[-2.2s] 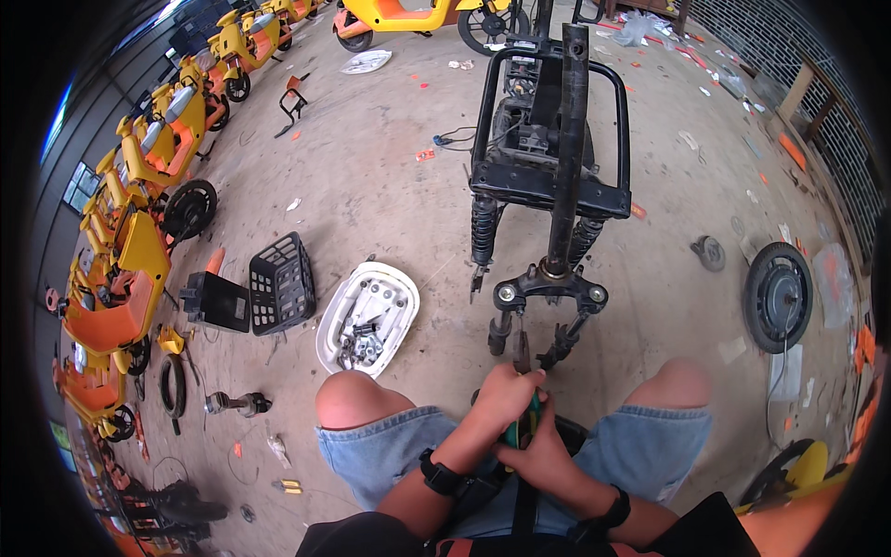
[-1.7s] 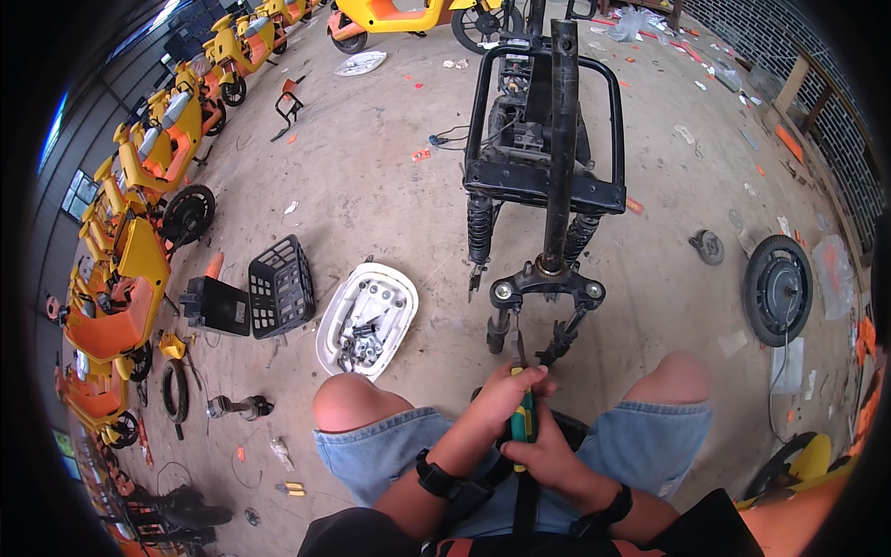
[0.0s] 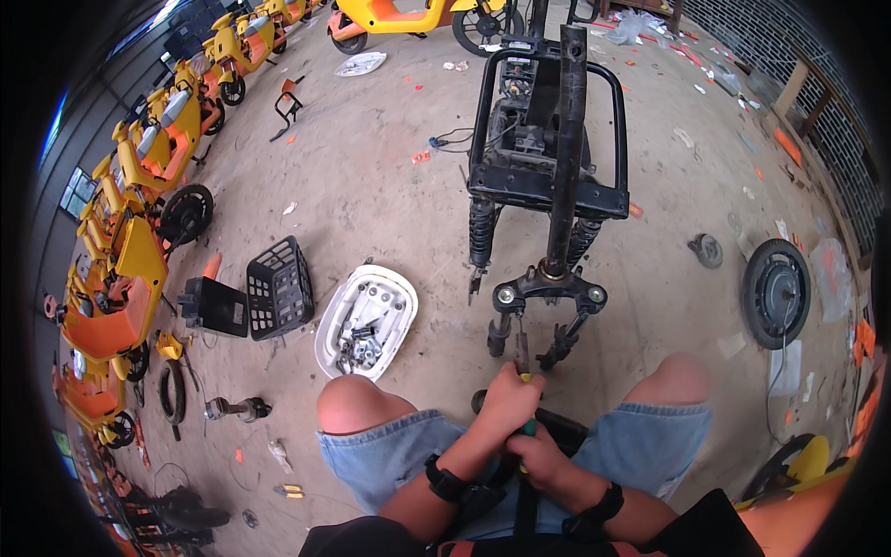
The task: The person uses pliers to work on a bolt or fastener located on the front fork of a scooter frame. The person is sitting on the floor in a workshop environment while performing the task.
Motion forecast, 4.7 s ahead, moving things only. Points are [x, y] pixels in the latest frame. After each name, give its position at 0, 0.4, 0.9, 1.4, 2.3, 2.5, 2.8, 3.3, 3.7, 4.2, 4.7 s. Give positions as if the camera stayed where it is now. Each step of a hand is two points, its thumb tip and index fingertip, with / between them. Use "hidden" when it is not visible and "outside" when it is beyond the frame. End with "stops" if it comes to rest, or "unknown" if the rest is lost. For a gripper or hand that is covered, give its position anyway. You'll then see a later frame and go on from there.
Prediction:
left hand: [537, 375]/[523, 375] [535, 378]/[523, 376] [529, 366]/[533, 375] [533, 369]/[538, 376] [533, 368]/[522, 379] [532, 368]/[523, 379] [533, 367]/[525, 378] [528, 357]/[539, 370] [540, 361]/[539, 377] [545, 359]/[542, 375] [547, 364]/[544, 377]
right hand: [507, 445]/[496, 430] [506, 446]/[498, 436] [525, 448]/[498, 423] [534, 447]/[495, 430] [530, 450]/[497, 430] [526, 452]/[497, 433] [527, 450]/[496, 432] [540, 442]/[496, 428] [542, 435]/[495, 426] [536, 415]/[506, 422] [537, 408]/[527, 410]

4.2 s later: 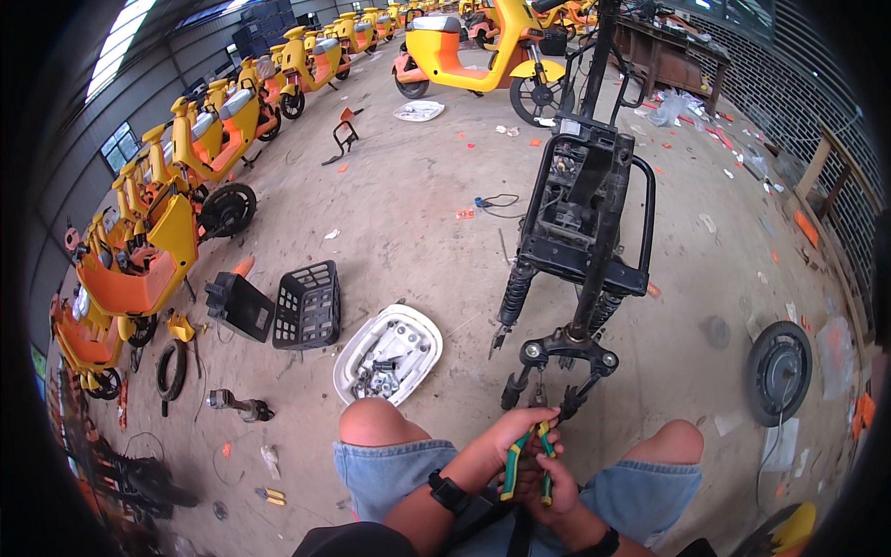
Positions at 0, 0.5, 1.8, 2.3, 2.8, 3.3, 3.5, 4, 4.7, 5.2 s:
left hand: [556, 410]/[552, 423] [557, 415]/[553, 427] [550, 405]/[548, 410] [549, 391]/[547, 399] [549, 396]/[546, 399] [548, 396]/[544, 398] [546, 397]/[546, 402] [554, 404]/[547, 405] [542, 413]/[555, 423] [555, 411]/[557, 425]
right hand: [541, 458]/[513, 462] [543, 452]/[532, 455] [505, 480]/[515, 463] [509, 485]/[509, 471] [514, 486]/[505, 473] [514, 485]/[504, 475] [520, 486]/[509, 472] [525, 485]/[511, 468] [548, 480]/[514, 466] [563, 475]/[510, 458]

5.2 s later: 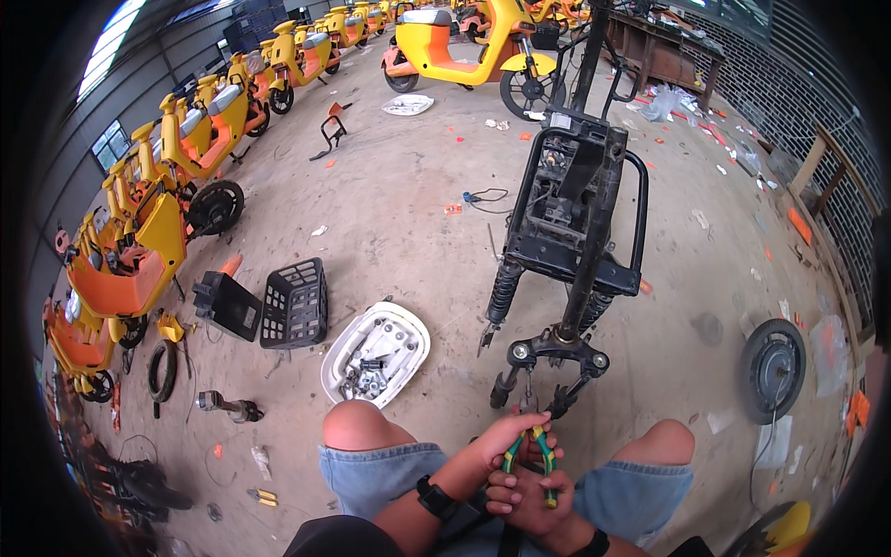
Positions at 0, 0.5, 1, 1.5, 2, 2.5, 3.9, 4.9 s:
left hand: [545, 413]/[546, 428] [547, 413]/[550, 428] [546, 416]/[545, 428] [542, 417]/[542, 428] [533, 419]/[524, 433] [538, 419]/[517, 422] [544, 412]/[523, 424] [536, 390]/[537, 383]
right hand: [552, 480]/[498, 463] [552, 476]/[495, 461] [556, 458]/[528, 460] [550, 459]/[526, 454] [497, 476]/[521, 444] [486, 477]/[516, 445] [512, 484]/[492, 476] [513, 478]/[522, 494]

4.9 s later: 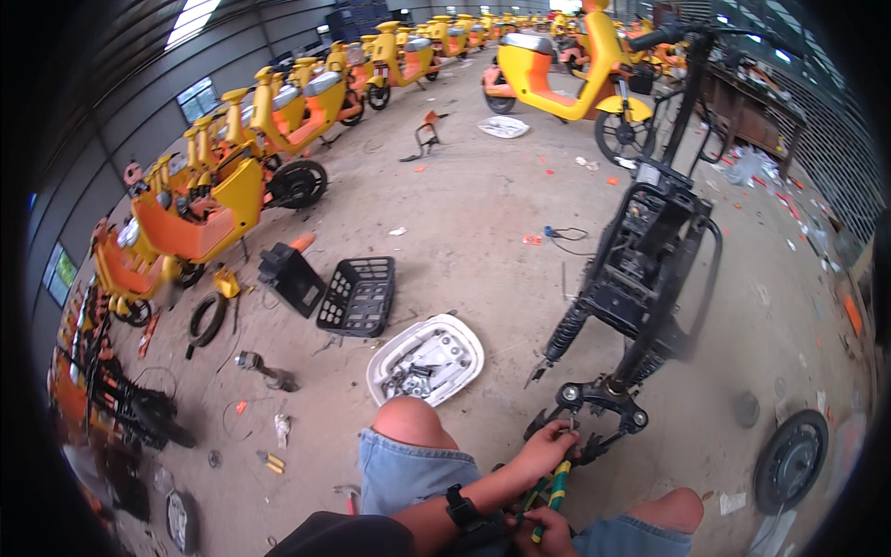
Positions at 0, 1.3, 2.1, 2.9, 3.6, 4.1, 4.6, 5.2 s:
green and yellow pliers: [558, 475] [562, 466] [554, 468] [560, 464] [572, 467] [574, 463] [565, 465] [555, 471]
left hand: [574, 433]/[576, 427] [571, 414]/[583, 423] [560, 424]/[569, 433] [565, 422]/[576, 432] [576, 415]/[585, 426] [583, 413]/[589, 422] [573, 420]/[586, 425] [566, 424]/[578, 431]
right hand: [526, 510]/[529, 527] [520, 504]/[525, 512] [527, 513]/[518, 505] [531, 514]/[524, 518] [550, 511]/[539, 505] [553, 516]/[534, 493] [532, 510]/[531, 521] [523, 523]/[504, 511]

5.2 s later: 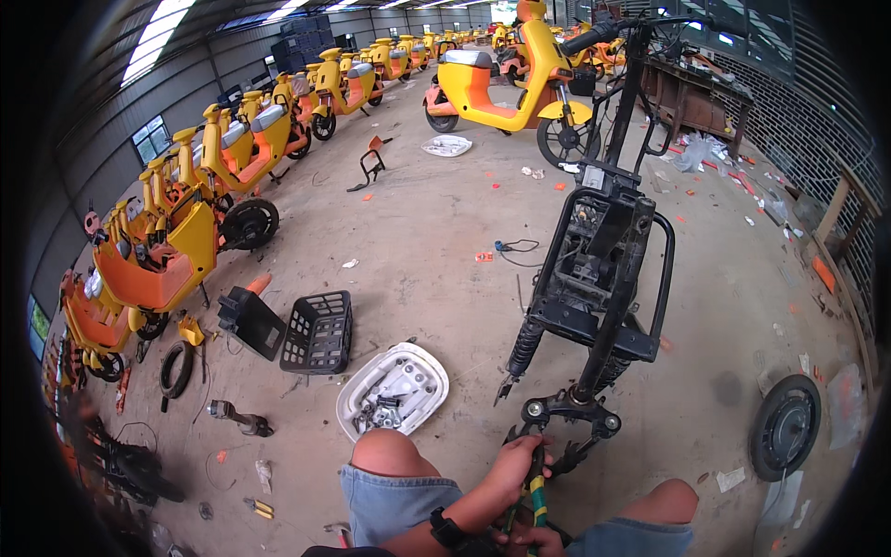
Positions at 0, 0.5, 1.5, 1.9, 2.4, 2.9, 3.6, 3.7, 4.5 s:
left hand: [536, 437]/[551, 442] [537, 439]/[553, 444] [540, 436]/[555, 440] [539, 437]/[553, 440] [541, 436]/[554, 440] [541, 437]/[554, 441] [541, 438]/[552, 440] [541, 438]/[551, 440] [550, 467]/[554, 480]
right hand: [514, 538]/[492, 530] [510, 532]/[497, 529] [518, 525]/[504, 525] [520, 525]/[499, 521] [528, 523]/[502, 518] [525, 522]/[501, 521] [527, 525]/[502, 521] [527, 525]/[501, 520] [534, 514]/[502, 510]

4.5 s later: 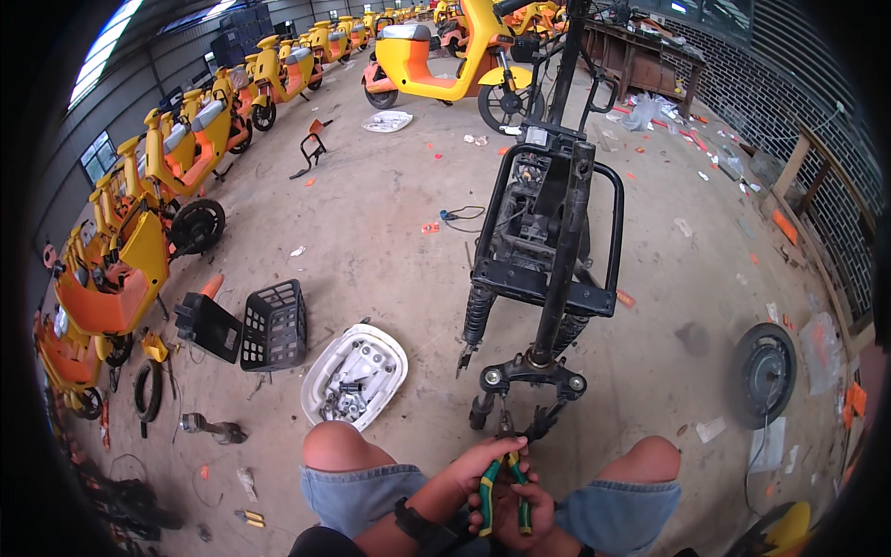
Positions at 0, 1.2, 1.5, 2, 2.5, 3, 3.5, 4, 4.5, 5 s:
green and yellow pliers: [505, 465] [503, 463] [505, 457] [520, 459] [515, 482] [499, 482] [498, 476] [494, 475] [500, 469] [489, 467]
left hand: [519, 437]/[526, 450] [517, 435]/[510, 446] [512, 429]/[522, 442] [516, 434]/[515, 448] [448, 425]/[445, 433] [414, 390]/[409, 380] [412, 381]/[409, 366] [403, 292]/[403, 302] [483, 375]/[500, 383] [485, 386]/[495, 392]
right hand: [510, 488]/[477, 488] [485, 500]/[472, 501] [508, 494]/[480, 493] [516, 483]/[495, 484] [489, 496]/[484, 494] [473, 503]/[472, 507] [469, 491]/[463, 499] [470, 498]/[463, 504] [497, 533]/[477, 504] [489, 532]/[466, 490]

